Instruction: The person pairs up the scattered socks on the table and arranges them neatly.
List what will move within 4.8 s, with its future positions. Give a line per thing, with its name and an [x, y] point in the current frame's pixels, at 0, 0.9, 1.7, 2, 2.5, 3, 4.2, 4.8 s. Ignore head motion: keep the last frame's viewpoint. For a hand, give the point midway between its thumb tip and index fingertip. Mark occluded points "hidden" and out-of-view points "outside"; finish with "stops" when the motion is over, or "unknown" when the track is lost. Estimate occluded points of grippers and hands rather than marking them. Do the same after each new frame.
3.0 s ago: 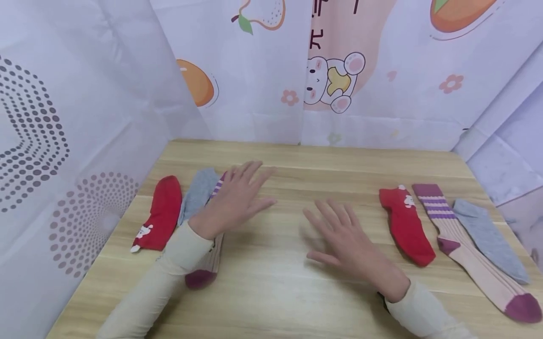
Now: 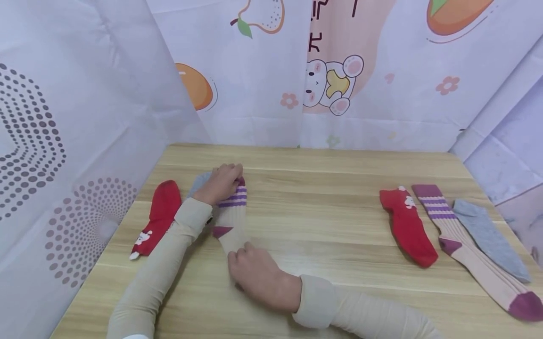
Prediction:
beige sock with purple stripes: [233, 229] [247, 231] [286, 211] [297, 208] [305, 205] [315, 199] [326, 208] [325, 210]
left hand: [236, 180] [240, 175] [236, 171] [241, 172] [245, 175] [251, 176] [270, 198] [271, 200]
right hand: [237, 271] [270, 276] [322, 227] [336, 221] [349, 210] [362, 198] [369, 196] [369, 198]

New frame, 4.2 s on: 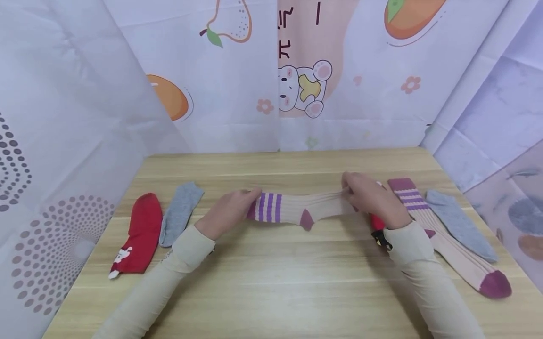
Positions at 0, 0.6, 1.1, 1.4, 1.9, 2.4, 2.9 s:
left hand: [250, 202] [252, 204] [258, 215] [262, 210] [286, 195] [318, 184] [361, 179]
right hand: [346, 194] [346, 196] [350, 190] [359, 190] [389, 205] [428, 219] [445, 219]

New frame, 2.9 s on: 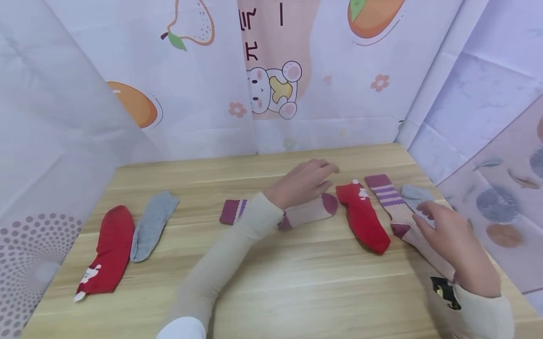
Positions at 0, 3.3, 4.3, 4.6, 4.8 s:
beige sock with purple stripes: [411, 228] [415, 214] [412, 195] [391, 200] [383, 206]
left hand: [334, 179] [389, 169] [376, 155] [357, 159] [345, 165]
right hand: [417, 214] [452, 227] [457, 211] [444, 216] [435, 219]

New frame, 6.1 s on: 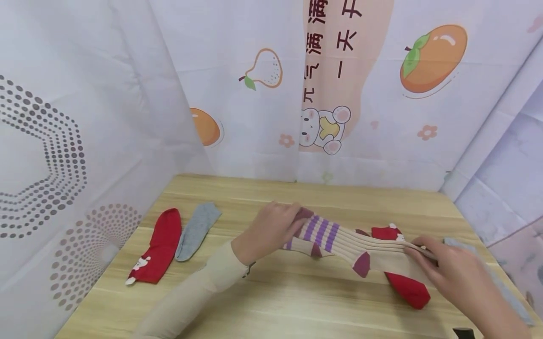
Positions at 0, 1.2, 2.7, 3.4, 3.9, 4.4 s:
beige sock with purple stripes: [365, 251] [320, 269] [319, 275] [319, 277] [315, 252] [316, 239]
left hand: [306, 220] [263, 251] [299, 266] [296, 267] [292, 246] [294, 231]
right hand: [408, 254] [352, 264] [338, 270] [339, 278] [344, 260] [341, 237]

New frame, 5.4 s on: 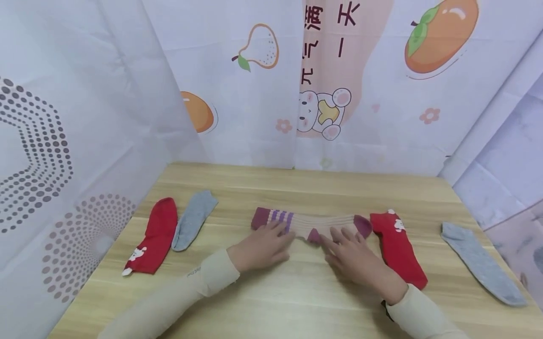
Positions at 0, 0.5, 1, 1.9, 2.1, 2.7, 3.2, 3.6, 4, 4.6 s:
beige sock with purple stripes: [312, 226] [312, 221] [309, 193] [307, 178] stops
red sock with white bunny: [398, 249] [398, 249] [398, 249] [398, 249] [398, 249] [398, 249] [398, 249] [398, 249] [406, 233] [397, 226]
left hand: [289, 246] [291, 241] [292, 207] [295, 185] [302, 189] [339, 210] [373, 220] [393, 220] [401, 219] [402, 227]
right hand: [322, 251] [321, 243] [316, 208] [333, 193] [352, 198] [403, 225] [408, 248] [414, 260] [418, 264] [410, 266]

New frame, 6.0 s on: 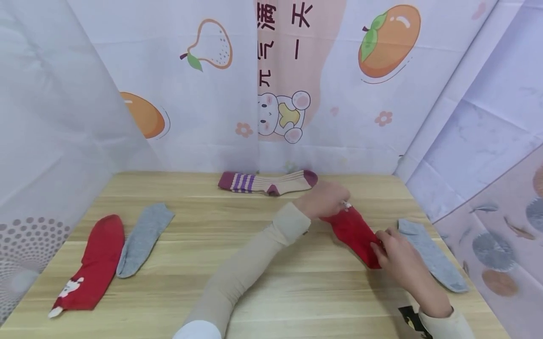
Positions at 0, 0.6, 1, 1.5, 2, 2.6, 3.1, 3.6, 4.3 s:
red sock with white bunny: [355, 234] [347, 226] [334, 229] [307, 232] [285, 236] [278, 239] [277, 244] [277, 245] [271, 244]
left hand: [342, 206] [328, 206] [314, 212] [283, 222] [258, 228] [251, 232] [250, 235] [251, 225] [240, 219]
right hand: [375, 248] [376, 234] [366, 235] [338, 230] [313, 233] [302, 234] [308, 246] [313, 236] [285, 243]

